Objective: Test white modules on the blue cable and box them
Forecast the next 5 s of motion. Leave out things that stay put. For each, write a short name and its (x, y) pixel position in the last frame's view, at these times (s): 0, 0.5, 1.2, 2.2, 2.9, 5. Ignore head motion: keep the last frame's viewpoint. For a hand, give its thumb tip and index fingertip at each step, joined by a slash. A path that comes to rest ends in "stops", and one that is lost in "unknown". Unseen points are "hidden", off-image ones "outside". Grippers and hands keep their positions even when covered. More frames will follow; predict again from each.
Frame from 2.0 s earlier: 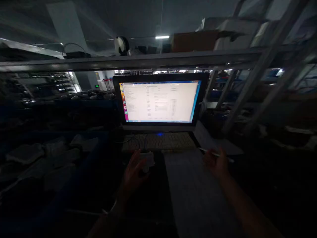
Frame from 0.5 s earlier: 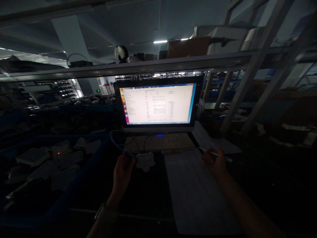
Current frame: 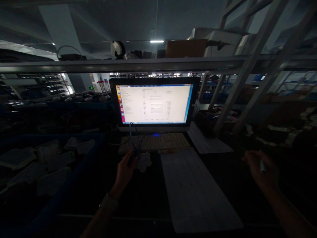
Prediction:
white pen: (262, 165) (254, 170) (247, 170) (247, 170) (248, 170) (253, 170)
blue cable: (132, 136) (134, 137) (134, 136) (134, 137) (134, 137) (109, 139)
left hand: (137, 157)/(135, 152) (136, 160)/(136, 154) (137, 160)/(136, 154) (136, 160)/(136, 154) (136, 160)/(136, 154) (126, 157)/(122, 153)
right hand: (245, 152)/(246, 153) (235, 168)/(240, 160) (234, 169)/(232, 162) (234, 169)/(233, 162) (233, 169)/(234, 161) (240, 168)/(241, 162)

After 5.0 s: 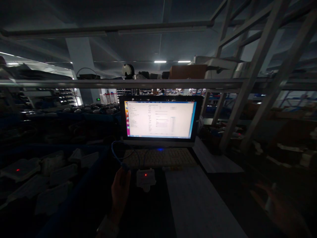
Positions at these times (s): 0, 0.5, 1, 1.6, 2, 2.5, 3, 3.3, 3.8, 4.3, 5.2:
white pen: (270, 197) (270, 197) (271, 198) (272, 197) (215, 178) (205, 184) (200, 181) (196, 179) (196, 181) (196, 182) (200, 180)
blue cable: (114, 152) (114, 152) (114, 152) (113, 151) (111, 152) (112, 152) (112, 151) (113, 151) (112, 154) (112, 153) (112, 199)
left hand: (130, 172)/(125, 168) (130, 172)/(126, 168) (130, 172)/(125, 168) (130, 172)/(125, 167) (128, 170)/(123, 166) (129, 171)/(124, 166) (129, 171)/(125, 166) (129, 170)/(124, 166) (129, 170)/(121, 163) (129, 171)/(121, 163) (162, 209)/(170, 203)

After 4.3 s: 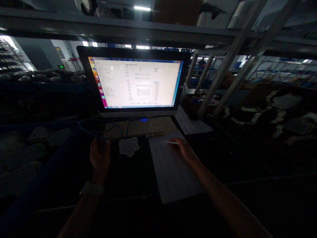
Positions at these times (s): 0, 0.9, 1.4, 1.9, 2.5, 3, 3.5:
white pen: (175, 143) (178, 141) (193, 180) outside outside (179, 233) (177, 233)
blue cable: (83, 127) (85, 172) stops
left hand: (109, 142)/(99, 137) (143, 168)/(151, 162) (175, 206)/(176, 205) (177, 193)/(178, 197) (179, 198)/(180, 192) (188, 208)/(186, 189) (173, 220)/(177, 194)
right hand: (176, 137)/(170, 142) (175, 137)/(172, 138) (174, 193)/(180, 186) outside outside outside outside

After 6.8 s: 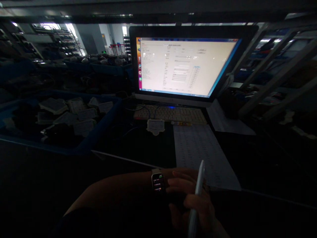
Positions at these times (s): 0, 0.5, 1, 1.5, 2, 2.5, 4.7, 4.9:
white pen: (197, 197) (197, 197) (193, 197) stops
right hand: (174, 201)/(180, 204) (173, 202)/(179, 204) (170, 201)/(177, 201) (169, 200)/(174, 199) (170, 204)/(176, 203) stops

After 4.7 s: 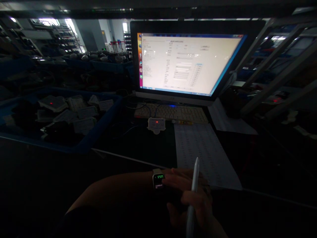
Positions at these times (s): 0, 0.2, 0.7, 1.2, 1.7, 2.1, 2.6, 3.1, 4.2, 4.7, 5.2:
white pen: (193, 196) (193, 196) (193, 196) (192, 195) (191, 195) (190, 195) (192, 195) (187, 197) (182, 178) (204, 201) (206, 201)
left hand: (182, 179)/(182, 168) (180, 179)/(179, 168) (178, 179)/(179, 169) (182, 179)/(186, 169) (185, 179)/(188, 168) (182, 177)/(186, 166) (186, 183)/(190, 168) (194, 180)/(198, 176) (189, 171)/(184, 156) (188, 184)/(176, 167) (200, 192)/(182, 169)
right hand: (171, 199)/(178, 202) (170, 201)/(178, 201) (168, 199)/(174, 199) (168, 200)/(175, 199) (170, 201)/(174, 197) (171, 200)/(177, 199) (170, 200)/(178, 201) (167, 209)/(172, 206) (179, 187)/(164, 171) (174, 221)/(183, 207) (175, 219)/(187, 207)

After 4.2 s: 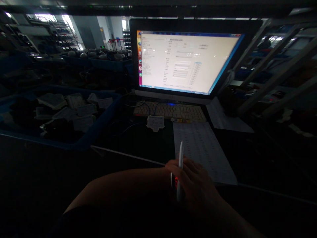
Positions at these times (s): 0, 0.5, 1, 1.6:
white pen: (180, 172) (201, 192) (202, 192) (191, 193)
left hand: (187, 167)/(182, 153) (186, 179)/(174, 163) (197, 186)/(180, 165) (198, 193)/(183, 168)
right hand: (177, 181)/(163, 166) (172, 212)/(181, 198) (173, 210)/(184, 198) (171, 220)/(176, 200)

